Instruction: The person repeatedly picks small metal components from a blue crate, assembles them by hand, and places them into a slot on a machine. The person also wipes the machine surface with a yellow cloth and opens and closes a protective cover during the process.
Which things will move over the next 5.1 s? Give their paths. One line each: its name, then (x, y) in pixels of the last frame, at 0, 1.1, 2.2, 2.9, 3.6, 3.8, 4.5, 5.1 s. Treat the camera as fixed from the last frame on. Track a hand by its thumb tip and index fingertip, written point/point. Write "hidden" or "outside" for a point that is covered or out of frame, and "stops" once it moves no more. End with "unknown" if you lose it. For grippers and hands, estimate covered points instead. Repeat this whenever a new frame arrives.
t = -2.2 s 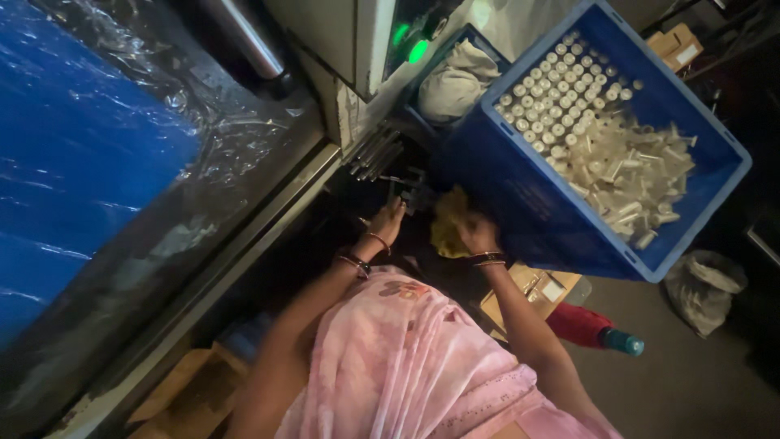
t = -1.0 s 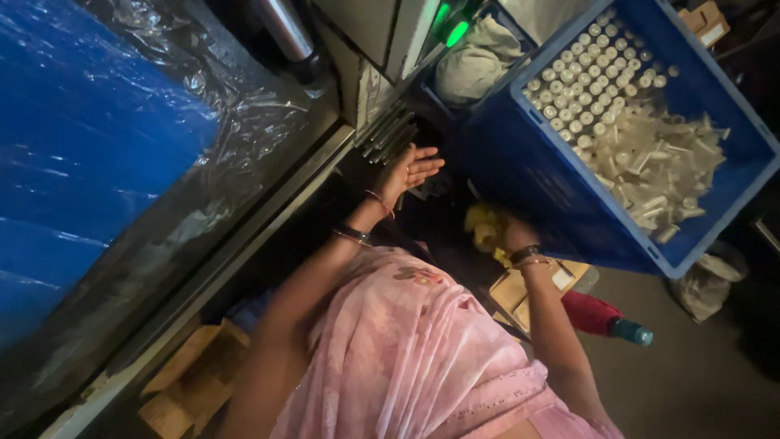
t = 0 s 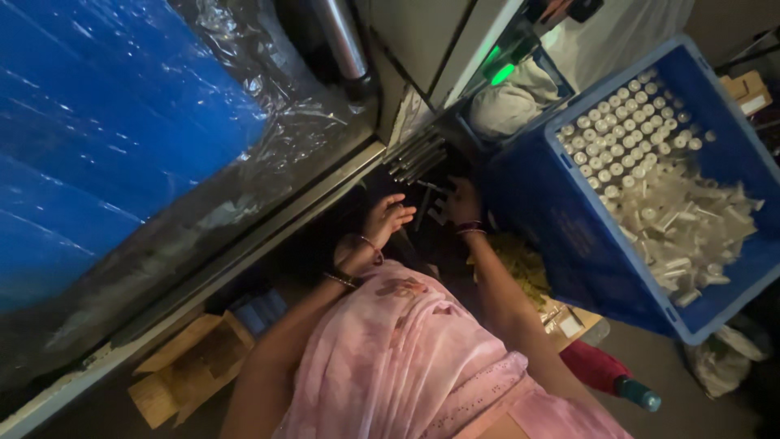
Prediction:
left hand: (403, 198)/(407, 190) (420, 196)/(424, 187) (419, 194)/(426, 189) (153, 128)/(71, 75) (52, 112)/outside (49, 112)/outside (38, 116)/outside (51, 116)/outside
right hand: (445, 185)/(448, 168) (450, 181)/(443, 182) (423, 206)/(427, 200) (319, 122)/(301, 94) (123, 90)/(84, 16) (121, 88)/(79, 15) (124, 92)/(77, 19) (136, 90)/(90, 20)

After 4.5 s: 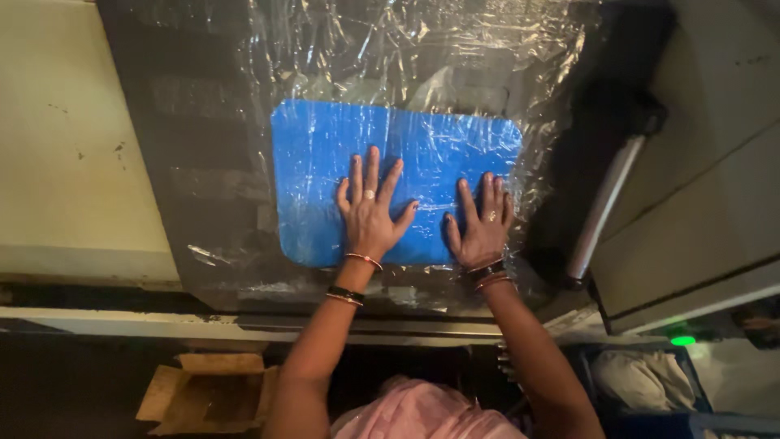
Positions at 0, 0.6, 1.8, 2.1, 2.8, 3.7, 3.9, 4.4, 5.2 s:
left hand: (415, 201)/(398, 158) (415, 203)/(399, 161) (417, 205)/(400, 162) (458, 201)/(446, 161) (472, 205)/(475, 165) stops
right hand: (449, 214)/(465, 180) (452, 215)/(466, 182) (542, 221)/(555, 180) (557, 218)/(562, 181) (571, 222)/(555, 205) (568, 223)/(557, 207) (569, 224)/(558, 206) stops

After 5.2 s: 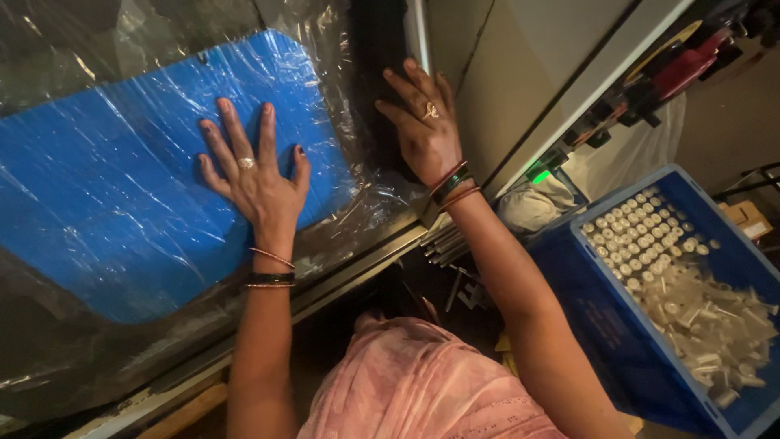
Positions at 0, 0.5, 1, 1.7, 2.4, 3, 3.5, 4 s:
sliding machine door with blue panel and steel handle: (161, 178) (161, 178) (161, 178) (173, 180) (67, 245) outside outside outside
left hand: (295, 145)/(266, 103) (321, 145)/(283, 104) (437, 189)/(436, 155) (439, 177)/(436, 156) (326, 257)/(315, 226) (32, 303)/(7, 313) (31, 298)/outside (153, 172)/(148, 163)
right hand: (403, 111)/(382, 106) (402, 114)/(385, 106) (409, 114)/(386, 102) (403, 130)/(387, 116) (377, 269)/(352, 263) (545, 196)/(543, 194) (562, 176)/(551, 179) (559, 187)/(557, 191)

